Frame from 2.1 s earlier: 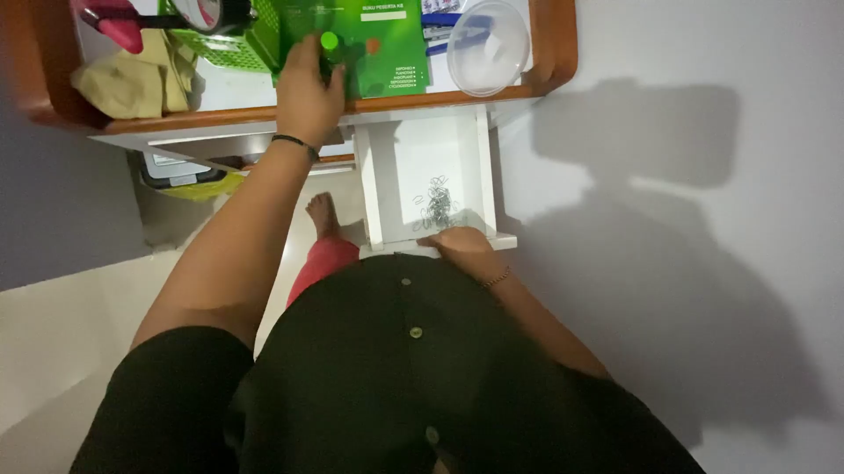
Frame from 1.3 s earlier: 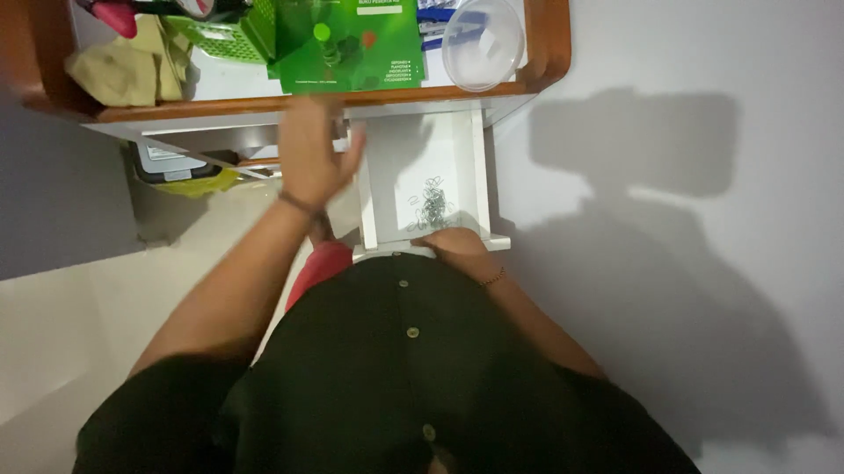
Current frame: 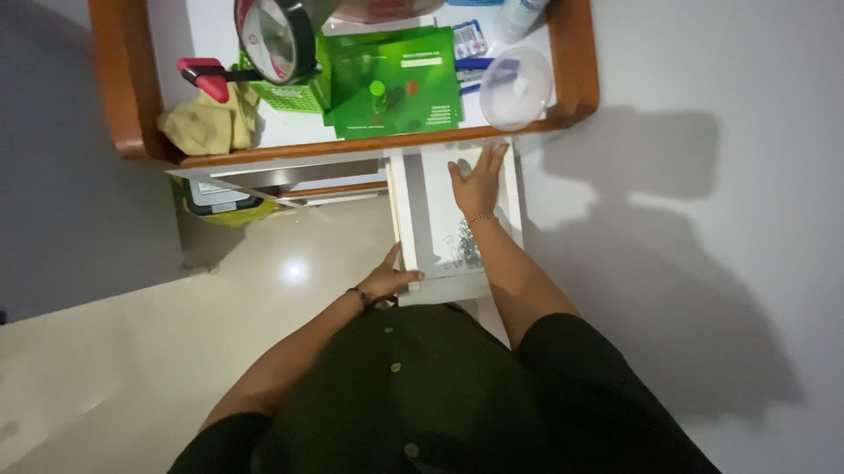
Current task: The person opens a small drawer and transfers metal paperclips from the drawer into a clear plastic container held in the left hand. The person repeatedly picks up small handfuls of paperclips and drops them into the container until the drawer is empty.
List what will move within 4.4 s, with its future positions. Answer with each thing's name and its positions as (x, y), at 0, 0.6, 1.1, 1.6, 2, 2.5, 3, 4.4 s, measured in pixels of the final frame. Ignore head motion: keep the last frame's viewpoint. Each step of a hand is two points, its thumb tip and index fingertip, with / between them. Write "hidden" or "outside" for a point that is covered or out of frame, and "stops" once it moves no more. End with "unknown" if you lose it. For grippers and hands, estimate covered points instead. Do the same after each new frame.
small white drawer: (452, 221) (457, 217) (456, 220) (455, 218) (458, 218) (454, 212) (455, 207) (436, 205)
white, pink and yellow carton: hidden hidden (468, 170) (469, 187) (486, 191) (495, 180) (497, 155) (389, 21)
left hand: (426, 273)/(398, 244) (430, 272)/(402, 242) (430, 272)/(403, 243) (428, 267)/(396, 237) (433, 267)/(400, 239) (421, 244)/(392, 223) (420, 232)/(396, 220) (343, 251)/(342, 246)
right hand: (451, 166)/(491, 141) (461, 136)/(487, 136) (451, 183)/(474, 171) (461, 201)/(468, 193) (482, 204)/(487, 196) (489, 192)/(493, 187) (494, 168)/(495, 164) (388, 61)/(401, 18)

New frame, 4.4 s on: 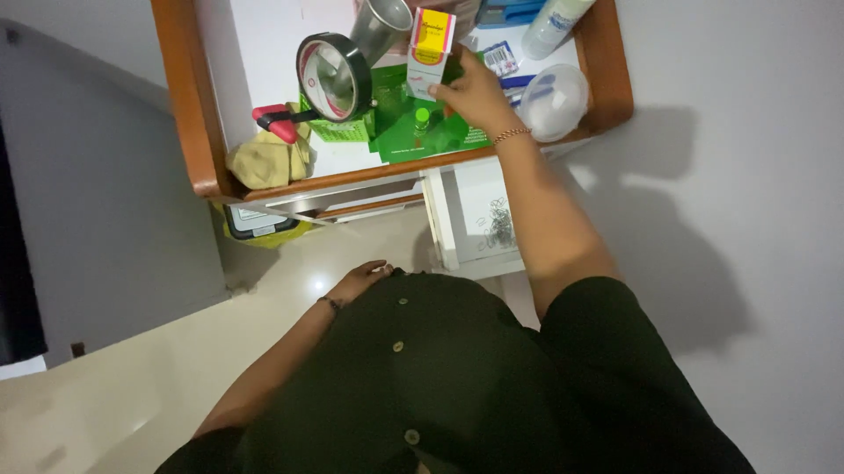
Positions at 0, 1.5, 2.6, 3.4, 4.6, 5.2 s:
small white drawer: (475, 217) (498, 196) (516, 184) stops
clear round plastic container: (554, 104) (554, 104) (536, 137) (486, 206) (475, 181) (497, 127)
clear round plastic lid: (555, 101) (555, 101) (546, 130) (511, 200) (565, 88) (556, 86)
left hand: (390, 268)/(386, 262) (388, 247)/(379, 237) (484, 191)/(475, 158) (482, 193)/(485, 175) (454, 186)/(462, 137) (488, 168)/(475, 110)
right hand: (431, 90)/(441, 50) (498, 239)/(490, 226) (510, 173)/(531, 118) (509, 179)/(501, 168) (536, 135)/(538, 126) (522, 130)/(520, 110)

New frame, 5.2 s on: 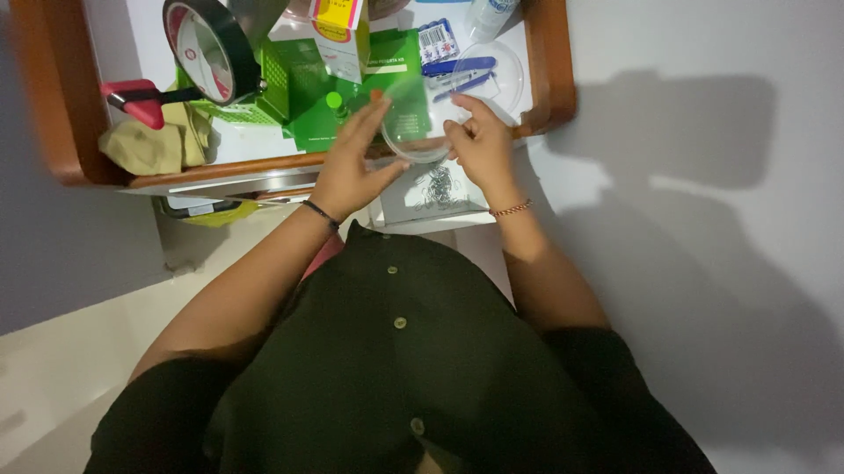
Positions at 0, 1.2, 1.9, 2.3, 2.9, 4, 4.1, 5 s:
clear round plastic container: (422, 121) (420, 116) (421, 110) stops
left hand: (407, 167)/(390, 101) (382, 124)/(388, 71) (390, 124)/(395, 83) (390, 126)/(392, 88) (389, 128)/(391, 88) (390, 126)/(396, 85) stops
right hand: (453, 126)/(453, 102) (443, 191)/(444, 193) (441, 176)/(438, 177) (438, 179)/(440, 183) (437, 178)/(440, 187) (438, 185)/(425, 180) (446, 187)/(427, 182) (453, 182)/(445, 192)

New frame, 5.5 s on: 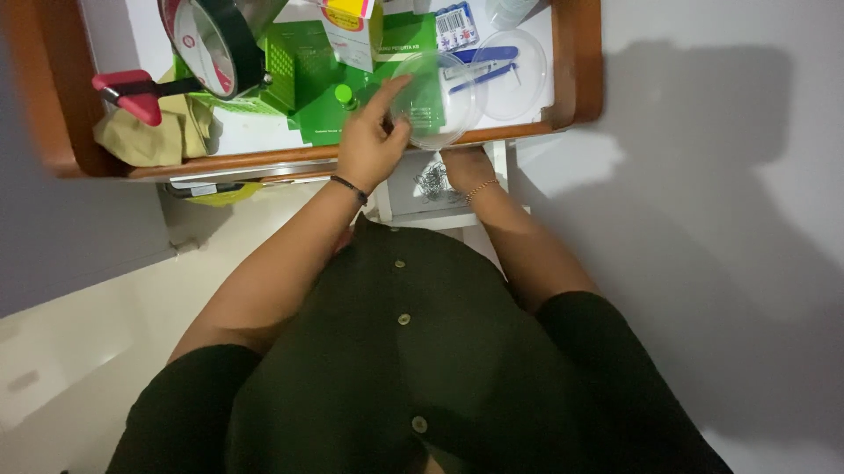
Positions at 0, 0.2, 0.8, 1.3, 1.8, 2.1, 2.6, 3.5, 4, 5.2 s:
pinch of metal paperclips: hidden hidden hidden hidden hidden (458, 168) (466, 174) (436, 106) (425, 115) (429, 120)
left hand: (402, 121)/(409, 77) (403, 122)/(411, 77) (402, 118)/(411, 76) (401, 113)/(406, 70) (406, 114)/(407, 74) (407, 112)/(406, 71) (406, 113)/(408, 73) (409, 114)/(401, 107) (405, 117)/(403, 104) (402, 112)/(399, 61)
right hand: (460, 166)/(449, 165) (458, 166)/(453, 176) (460, 167)/(448, 177) (454, 178)/(444, 155) (463, 186)/(450, 158) (464, 179)/(455, 163) (469, 183)/(463, 168) (444, 115)/(437, 106) (464, 107)/(454, 96) (448, 195)/(454, 184)

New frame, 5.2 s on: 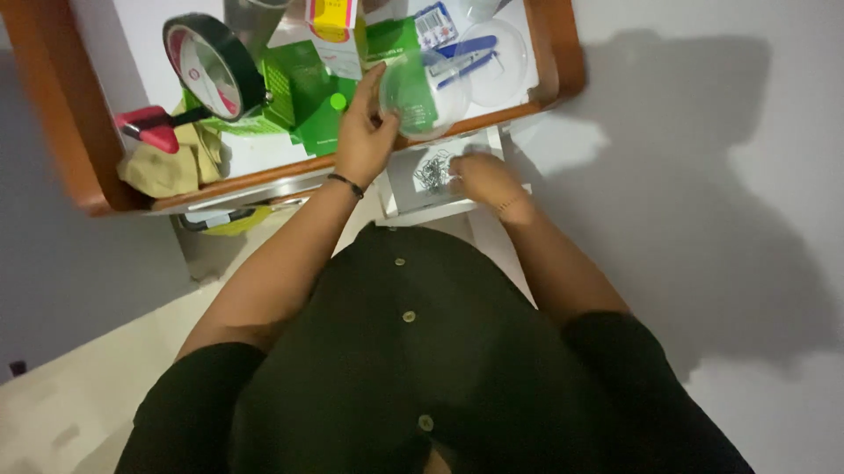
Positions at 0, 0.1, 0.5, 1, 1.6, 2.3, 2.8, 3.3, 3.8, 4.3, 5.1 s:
clear round plastic container: (426, 95) (425, 94) (423, 94) (424, 94) (426, 94) (427, 93) (423, 96) (424, 94) (426, 97) (417, 127) (396, 144)
pinch of metal paperclips: hidden hidden hidden hidden (439, 169) (463, 151) (430, 106) (424, 105) (421, 117) hidden hidden
left hand: (393, 112)/(383, 65) (391, 110)/(382, 66) (391, 111)/(380, 65) (389, 111)/(382, 64) (390, 112)/(385, 66) (393, 111)/(386, 65) (391, 115)/(384, 67) (390, 115)/(385, 66) (389, 114)/(381, 67) (388, 143)/(379, 90) (363, 166)/(353, 120)
right hand: (448, 188)/(453, 177) (455, 174)/(450, 171) (447, 157)/(447, 162) (451, 163)/(446, 167) (439, 164)/(435, 171) (468, 142)/(460, 142) (437, 102)/(426, 102) (437, 108)/(424, 104) (489, 163)/(479, 173) (446, 173)/(440, 165) (442, 155)/(444, 155)

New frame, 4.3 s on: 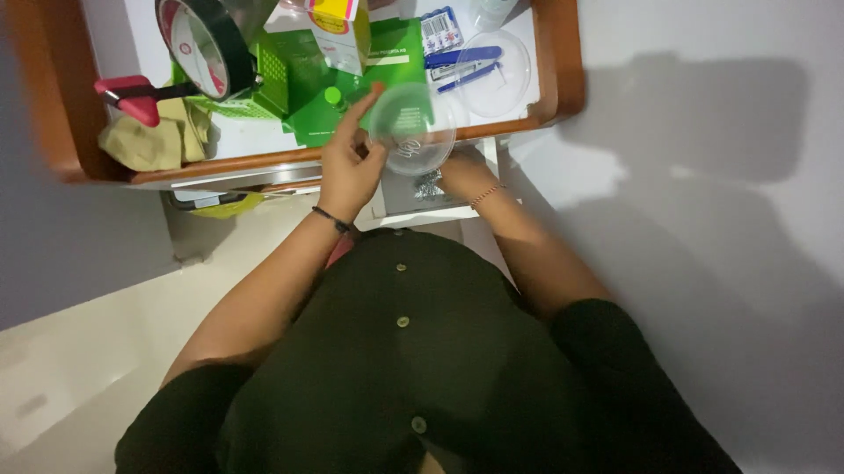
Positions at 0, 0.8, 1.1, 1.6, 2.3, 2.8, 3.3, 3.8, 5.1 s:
clear round plastic container: (411, 129) (390, 144) (393, 141) (396, 136) (398, 132) (405, 142) (394, 123) (411, 106) (403, 99)
small bottle with green cap: (335, 103) (335, 103) (335, 103) (335, 103) (335, 103) (335, 103) (335, 103) (314, 117) (311, 71)
pinch of metal paperclips: hidden hidden hidden (438, 170) (450, 195) (419, 153) hidden hidden hidden
left hand: (381, 142)/(376, 87) (354, 163)/(347, 115) (356, 161)/(352, 114) (359, 155)/(355, 109) (362, 150)/(357, 105) (371, 156)/(368, 111) (353, 138)/(350, 94) (343, 119)/(294, 71) (361, 128)/(329, 73)
right hand: (440, 179)/(435, 171) (439, 161)/(441, 161) (441, 171)/(437, 166) (440, 175)/(442, 174) (462, 195)/(449, 192) (430, 153)/(418, 148) (422, 176)/(411, 162) (440, 138)/(432, 136) (430, 137)/(426, 133)

